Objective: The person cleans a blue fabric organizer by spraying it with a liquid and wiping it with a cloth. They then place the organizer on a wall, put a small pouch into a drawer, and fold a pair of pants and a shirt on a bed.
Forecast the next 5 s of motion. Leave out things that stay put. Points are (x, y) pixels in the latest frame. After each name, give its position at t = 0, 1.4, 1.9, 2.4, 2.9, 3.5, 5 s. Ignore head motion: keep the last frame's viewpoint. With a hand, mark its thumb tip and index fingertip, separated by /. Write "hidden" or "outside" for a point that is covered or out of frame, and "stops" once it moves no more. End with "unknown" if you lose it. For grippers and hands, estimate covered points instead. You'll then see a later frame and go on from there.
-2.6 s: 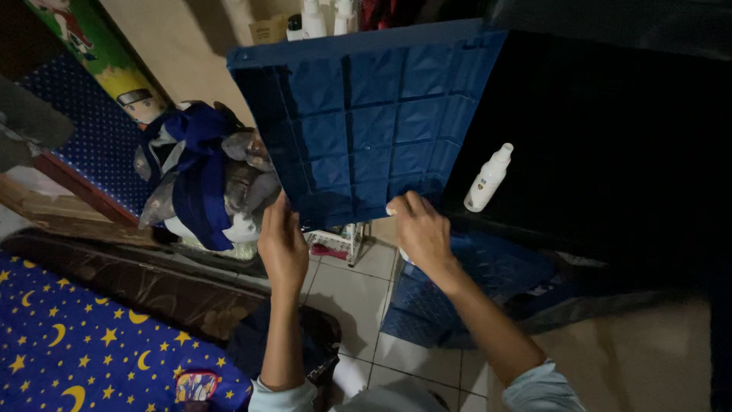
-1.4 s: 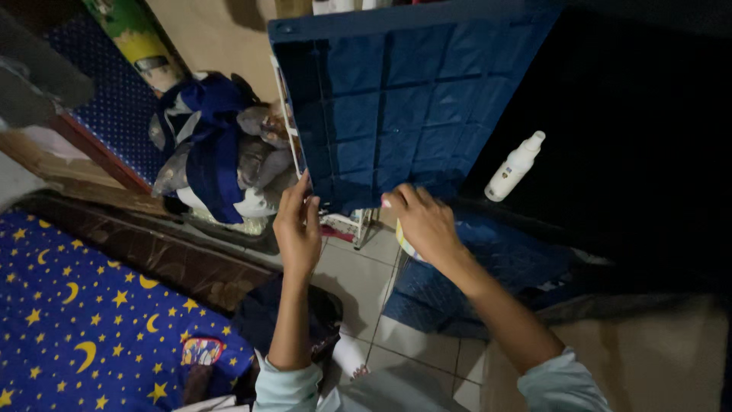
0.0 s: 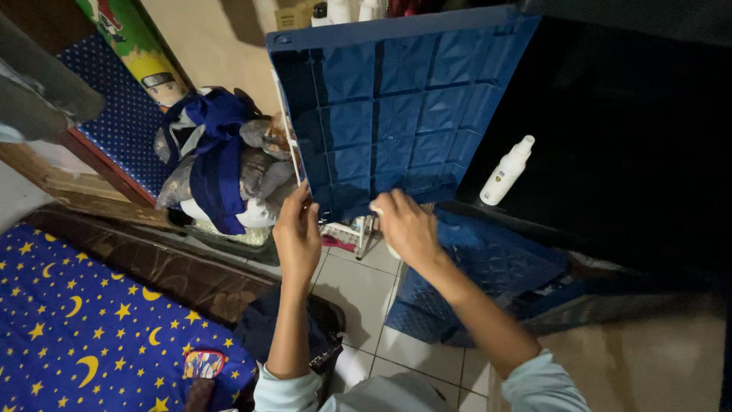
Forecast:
pastel striped cloth: (390, 240) (376, 245) (383, 238) (390, 230) (398, 222) (372, 250) (440, 227)
left hand: (315, 204)/(305, 179) (317, 210)/(307, 190) (317, 211)/(307, 193) (317, 211)/(307, 194) (315, 214)/(304, 194) (318, 216)/(307, 198) (311, 207)/(303, 190)
right hand: (379, 208)/(382, 205) (359, 219)/(349, 212) (354, 218)/(346, 210) (347, 219)/(340, 214) (392, 206)/(387, 195) (363, 234)/(353, 215) (434, 198)/(431, 190)

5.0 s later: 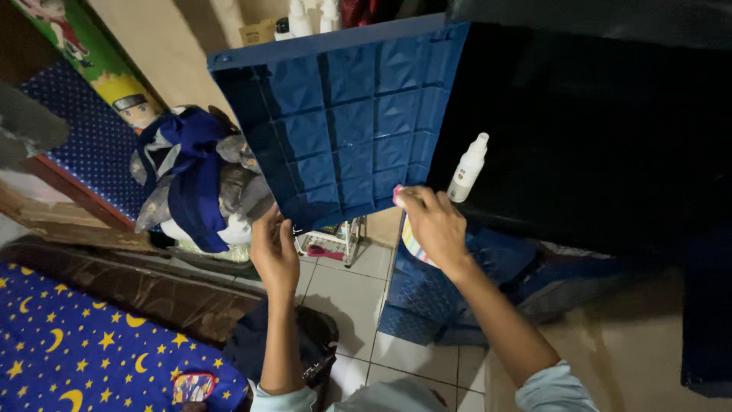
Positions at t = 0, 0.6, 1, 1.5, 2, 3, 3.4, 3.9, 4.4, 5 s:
pastel striped cloth: (412, 231) (394, 223) (397, 236) (420, 257) (445, 237) (705, 264) (690, 256) (678, 251) (650, 250) outside
small white spray bottle: (468, 169) (468, 169) (468, 169) (468, 169) (479, 169) outside outside outside (703, 334) outside
left hand: (285, 220)/(275, 205) (284, 218)/(275, 202) (284, 230)/(262, 206) (421, 251)/(407, 220) (444, 230)/(436, 207) (705, 254)/(727, 228) (688, 254)/(711, 231) (671, 250)/(681, 223) (649, 247)/(664, 218) outside
right hand: (403, 203)/(400, 195) (398, 193)/(394, 186) (398, 215)/(388, 207) (415, 231)/(414, 219) (461, 173)/(490, 139) outside outside outside (682, 326)/outside outside

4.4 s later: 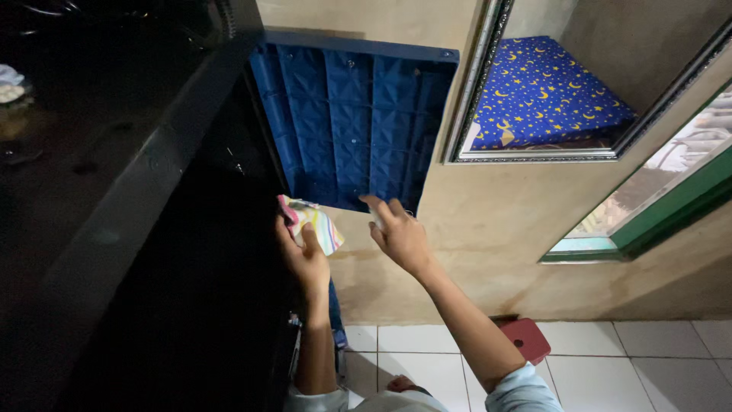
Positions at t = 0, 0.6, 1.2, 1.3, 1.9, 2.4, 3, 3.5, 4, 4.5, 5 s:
pastel striped cloth: (311, 224) (317, 175) (308, 154) (302, 157) (202, 223) (186, 224) (268, 159) (252, 3) (371, 19) (247, 5) (341, 62)
small white spray bottle: (379, 216) (365, 146) (391, 111) (388, 116) (270, 193) (241, 190) (250, 197) stops
left hand: (308, 224)/(285, 208) (311, 181)/(285, 158) (300, 156)/(272, 123) (297, 158)/(269, 128) (199, 226)/(155, 214) (184, 229)/(135, 221) (273, 168)/(249, 149) (292, 96)/(247, 41) (303, 110)/(268, 49) (298, 125)/(270, 72) (295, 120)/(257, 59)
right hand: (372, 225)/(366, 196) (355, 156)/(355, 114) (373, 113)/(381, 66) (373, 125)/(381, 76) (253, 202)/(262, 142) (238, 207)/(241, 145) (292, 197)/(279, 141) (256, 47)/outside (389, 35)/(373, 3) (260, 54)/outside (361, 106)/(334, 73)

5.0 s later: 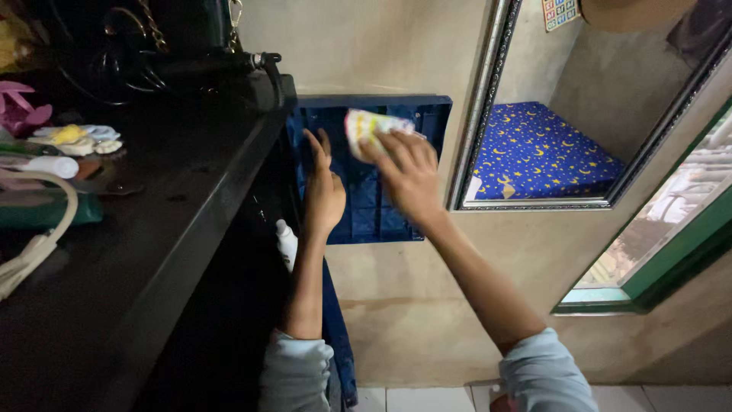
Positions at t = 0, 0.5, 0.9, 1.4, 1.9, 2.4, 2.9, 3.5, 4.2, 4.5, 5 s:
pastel striped cloth: (375, 132) (386, 138) (386, 137) (329, 148) (327, 142) (313, 150) (317, 150) (341, 157) (363, 149) (411, 151) (411, 137)
left hand: (330, 178)/(305, 131) (330, 178)/(308, 130) (327, 178)/(304, 133) (308, 179)/(282, 137) (297, 182)/(284, 142) (296, 188)/(279, 147) (298, 188)/(280, 149) (303, 187)/(281, 147) (333, 189)/(315, 149) stops
right hand: (390, 165)/(370, 140) (380, 159)/(367, 148) (384, 161)/(371, 148) (331, 167)/(321, 151) (327, 165)/(316, 148) (312, 176)/(304, 154) (308, 163)/(298, 150) (344, 168)/(329, 156) (372, 170)/(358, 150) (421, 169)/(406, 152) (420, 164)/(404, 135)

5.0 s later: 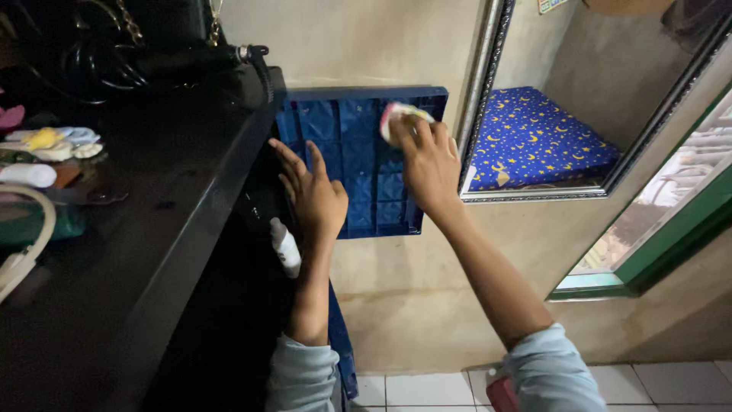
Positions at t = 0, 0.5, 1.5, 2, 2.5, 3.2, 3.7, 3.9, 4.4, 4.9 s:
pastel striped cloth: (403, 121) (406, 133) (436, 144) (471, 144) (487, 141) (428, 166) (420, 168) (380, 174) (374, 169) (344, 163)
left hand: (331, 177)/(310, 140) (361, 182)/(339, 137) (358, 187)/(348, 142) (357, 188)/(348, 143) (355, 187)/(349, 142) (351, 189)/(344, 142) (339, 186)/(333, 142) (337, 179)/(331, 142) (342, 221)/(326, 187) (348, 222)/(334, 191)
right hand: (413, 149)/(395, 119) (405, 148)/(395, 130) (430, 156)/(421, 141) (431, 154)/(434, 140) (441, 153)/(447, 150) (416, 182)/(411, 171) (415, 178)/(409, 163) (391, 189)/(375, 174) (373, 186)/(360, 174) (320, 190)/(316, 162)

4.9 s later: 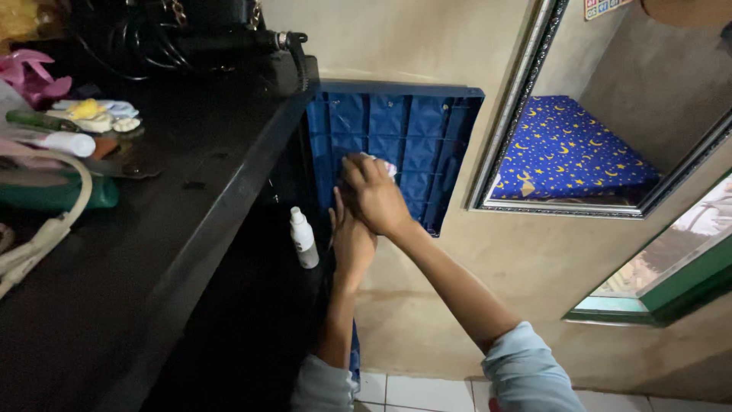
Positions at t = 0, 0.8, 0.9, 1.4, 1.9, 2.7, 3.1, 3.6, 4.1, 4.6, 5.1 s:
pastel striped cloth: (373, 166) (391, 178) (390, 163) (403, 198) (400, 146) (367, 173) (360, 198) (396, 205) (401, 208) (421, 209) (437, 224)
left hand: (371, 225)/(359, 193) (365, 228)/(353, 194) (364, 230)/(353, 196) (365, 234)/(353, 197) (367, 235)/(355, 198) (355, 237)/(347, 202) (340, 238)/(329, 203) (347, 237)/(335, 204) (352, 238)/(339, 207) (353, 239)/(342, 207) (359, 242)/(345, 210)
right hand: (345, 191)/(345, 163) (390, 196)/(373, 176) (393, 188)/(380, 170) (404, 214)/(389, 201) (403, 183)/(385, 154) (369, 192)/(354, 173) (347, 214)/(337, 199) (405, 222)/(386, 207) (407, 227)/(387, 209) (422, 233)/(407, 210) (449, 242)/(433, 213)

